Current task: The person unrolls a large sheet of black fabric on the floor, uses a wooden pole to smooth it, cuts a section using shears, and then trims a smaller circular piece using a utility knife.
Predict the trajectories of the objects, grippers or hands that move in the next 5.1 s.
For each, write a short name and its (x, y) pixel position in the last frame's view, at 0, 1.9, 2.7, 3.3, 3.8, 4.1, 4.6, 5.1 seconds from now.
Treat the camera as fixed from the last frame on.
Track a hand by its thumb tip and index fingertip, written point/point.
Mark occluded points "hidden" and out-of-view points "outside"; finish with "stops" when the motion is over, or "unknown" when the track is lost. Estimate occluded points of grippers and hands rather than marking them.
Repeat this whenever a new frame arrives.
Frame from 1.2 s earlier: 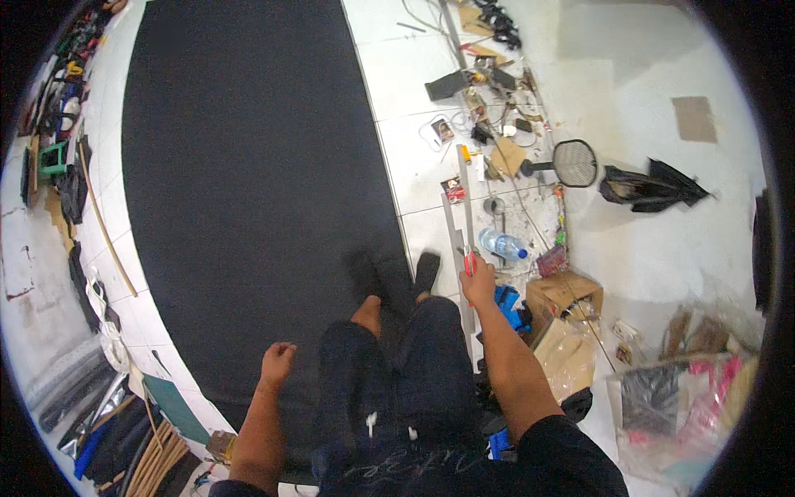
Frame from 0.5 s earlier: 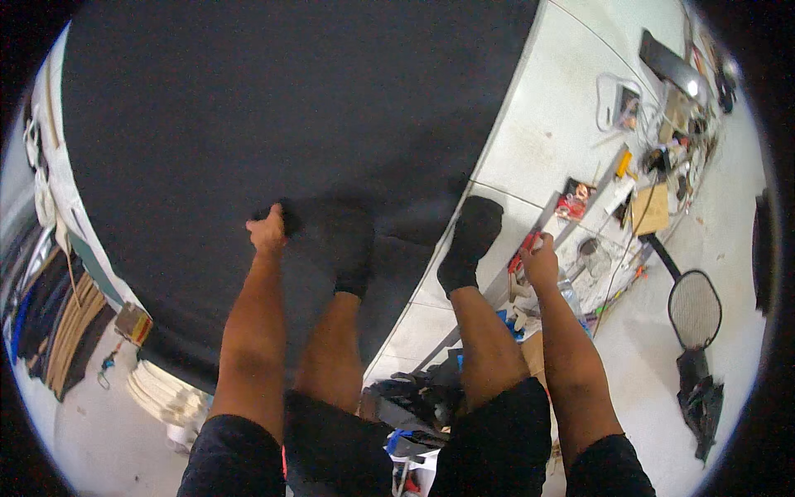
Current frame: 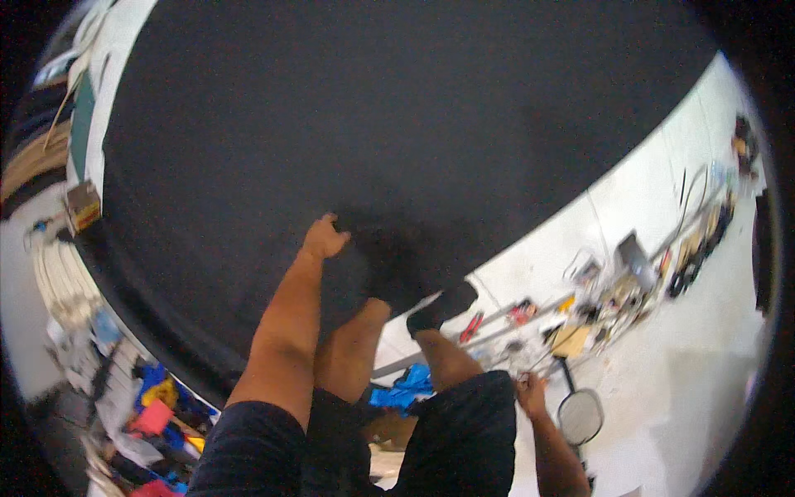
left hand: (337, 232)/(321, 215) (197, 173)/(210, 168) (103, 48)/(118, 43) outside unknown
right hand: (512, 380)/(518, 374) outside outside unknown

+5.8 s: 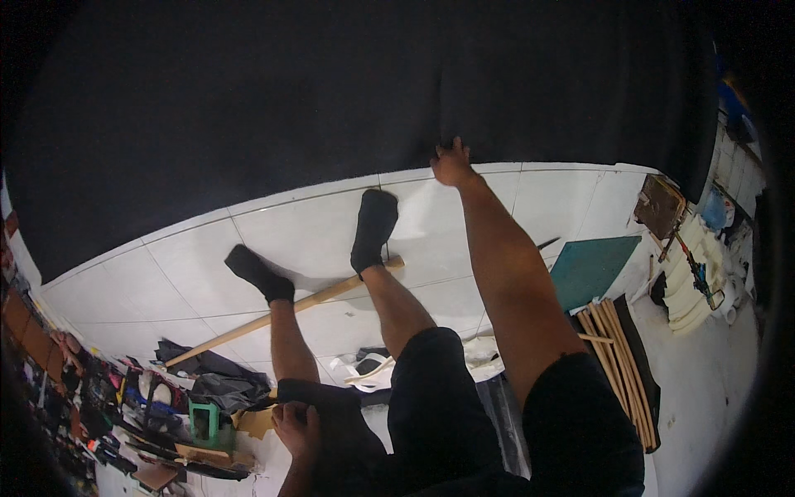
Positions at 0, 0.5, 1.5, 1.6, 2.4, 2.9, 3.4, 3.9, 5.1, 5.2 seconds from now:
large black fabric sheet: (522, 81) (558, 36) outside outside hidden hidden hidden (672, 19) hidden hidden
left hand: (311, 410)/(302, 410) (361, 374)/(351, 364) unknown
right hand: (433, 165)/(439, 147) (588, 141)/(594, 139) unknown

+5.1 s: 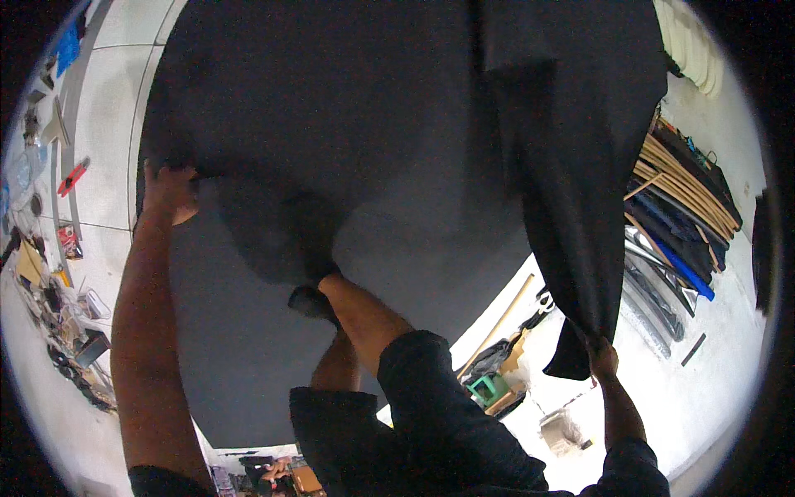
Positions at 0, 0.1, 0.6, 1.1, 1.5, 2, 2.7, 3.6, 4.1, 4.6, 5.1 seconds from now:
large black fabric sheet: (578, 137) (579, 140) (593, 107) hidden (654, 484) outside outside outside outside outside outside
left hand: (194, 205)/(191, 172) (169, 210)/(165, 189) (206, 340)/(203, 332) (571, 473)/(560, 455) (596, 496)/(595, 462) outside/(567, 494) outside outside outside outside outside
right hand: (590, 343)/(598, 342) (589, 349)/(597, 348) (597, 346)/(598, 346) (666, 441)/(655, 431) (599, 476)/(592, 461) outside outside/(527, 491) (432, 463)/(433, 453) (422, 461)/(425, 455) (399, 461)/(401, 456) (363, 484)/(366, 484)

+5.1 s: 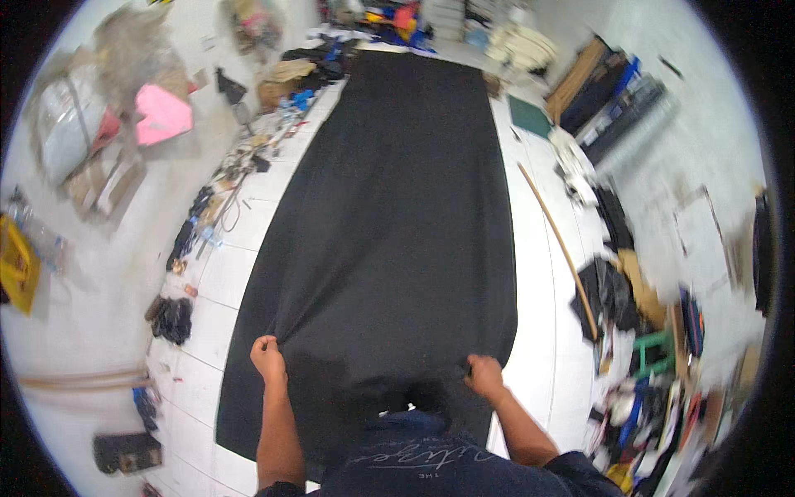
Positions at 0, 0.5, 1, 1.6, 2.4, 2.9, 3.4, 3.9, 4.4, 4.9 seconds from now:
large black fabric sheet: (397, 236) (364, 303) (364, 418) (401, 445) (373, 420) (374, 423) (339, 418) (357, 422) (377, 433) (379, 416)
left hand: (271, 339)/(274, 339) (232, 415)/(234, 416) outside outside (292, 463)/(291, 464) (291, 447)/(281, 444) (301, 452)/(292, 449) (305, 445)/(309, 445) (280, 444)/(282, 441) (291, 444)/(294, 444)
right hand: (467, 377)/(472, 365) (442, 470)/(452, 459) outside outside (423, 480)/(424, 478) (448, 489)/(450, 487) (452, 483)/(456, 476) (451, 480)/(458, 473) (459, 475)/(464, 472) (439, 483)/(444, 478)

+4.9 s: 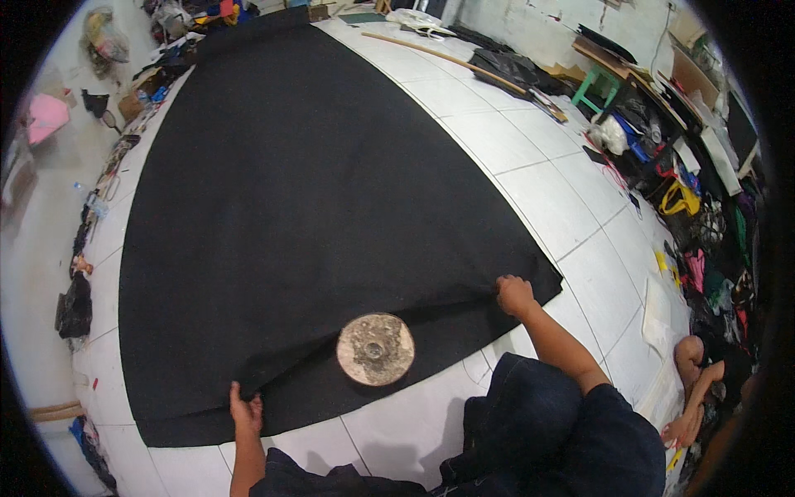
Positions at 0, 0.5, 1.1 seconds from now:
large black fabric sheet: (311, 211) (304, 215) (337, 248)
round metal weight: (375, 349) (376, 357) (437, 433)
right hand: (502, 298)/(501, 286) (375, 372)/(379, 354) (443, 451)/(440, 430)

